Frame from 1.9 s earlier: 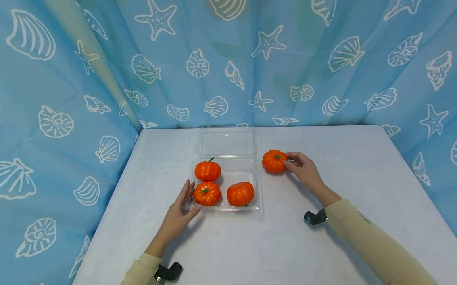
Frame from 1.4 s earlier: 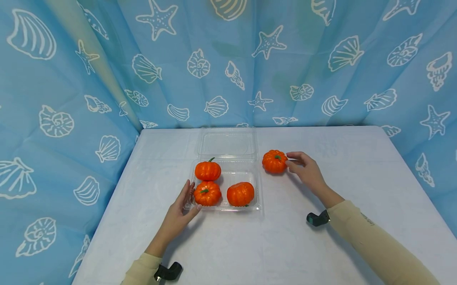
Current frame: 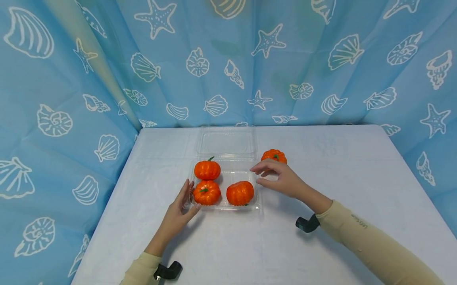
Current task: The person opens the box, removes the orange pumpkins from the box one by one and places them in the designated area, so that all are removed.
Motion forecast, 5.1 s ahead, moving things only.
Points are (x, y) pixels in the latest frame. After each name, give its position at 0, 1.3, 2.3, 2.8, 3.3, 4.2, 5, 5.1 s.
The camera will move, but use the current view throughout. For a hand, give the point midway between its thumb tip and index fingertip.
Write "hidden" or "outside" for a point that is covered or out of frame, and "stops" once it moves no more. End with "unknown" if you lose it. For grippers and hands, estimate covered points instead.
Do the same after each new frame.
small orange pumpkin: (240, 193) (239, 194) (234, 186) (234, 186) (235, 186) (238, 180) (255, 168) (258, 167)
right hand: (257, 175) (240, 195) (236, 183) (235, 185) (235, 185) (241, 180) (261, 167) (264, 165)

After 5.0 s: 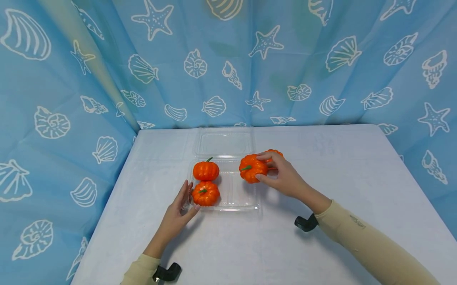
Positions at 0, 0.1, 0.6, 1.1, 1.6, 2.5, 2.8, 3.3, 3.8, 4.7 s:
small orange pumpkin: (253, 169) (256, 167) (273, 161) (291, 156) (299, 156) (299, 159) stops
right hand: (259, 167) (262, 165) (279, 159) (297, 153) (306, 153) (307, 157) (307, 157) (307, 156) (308, 155) (292, 156)

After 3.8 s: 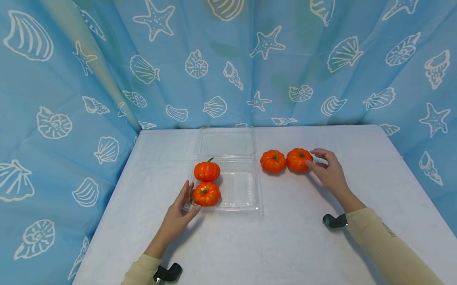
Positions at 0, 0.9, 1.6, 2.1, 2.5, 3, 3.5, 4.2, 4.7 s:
right hand: (309, 156) (293, 157) (261, 167) (240, 167) (230, 164) (221, 161) (213, 164) (210, 168) (211, 169)

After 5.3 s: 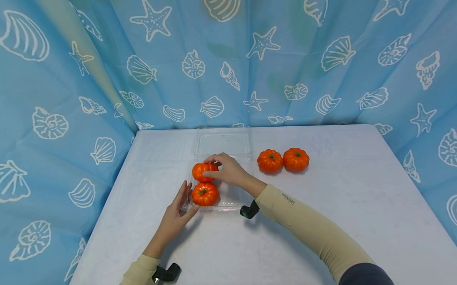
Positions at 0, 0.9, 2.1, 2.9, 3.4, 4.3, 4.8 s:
small orange pumpkin: (205, 172) (205, 172) (210, 171) (219, 172) (230, 171) (256, 172) (270, 176)
right hand: (209, 168) (209, 171) (214, 172) (223, 173) (235, 173) (261, 175) (275, 179)

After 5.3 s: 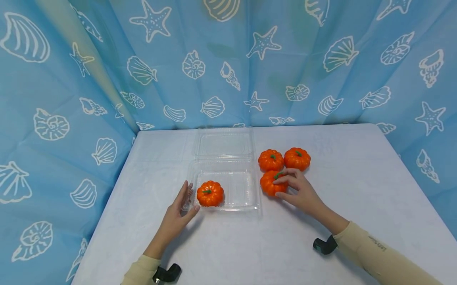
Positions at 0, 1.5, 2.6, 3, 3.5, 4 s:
right hand: (277, 187) (280, 184) (250, 177) (235, 176) (219, 179) (212, 187)

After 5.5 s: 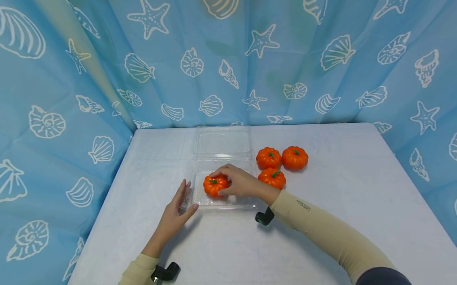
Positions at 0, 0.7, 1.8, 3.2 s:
small orange pumpkin: (216, 185) (218, 184) (231, 177) (274, 166)
right hand: (219, 184) (220, 183) (234, 176) (276, 166)

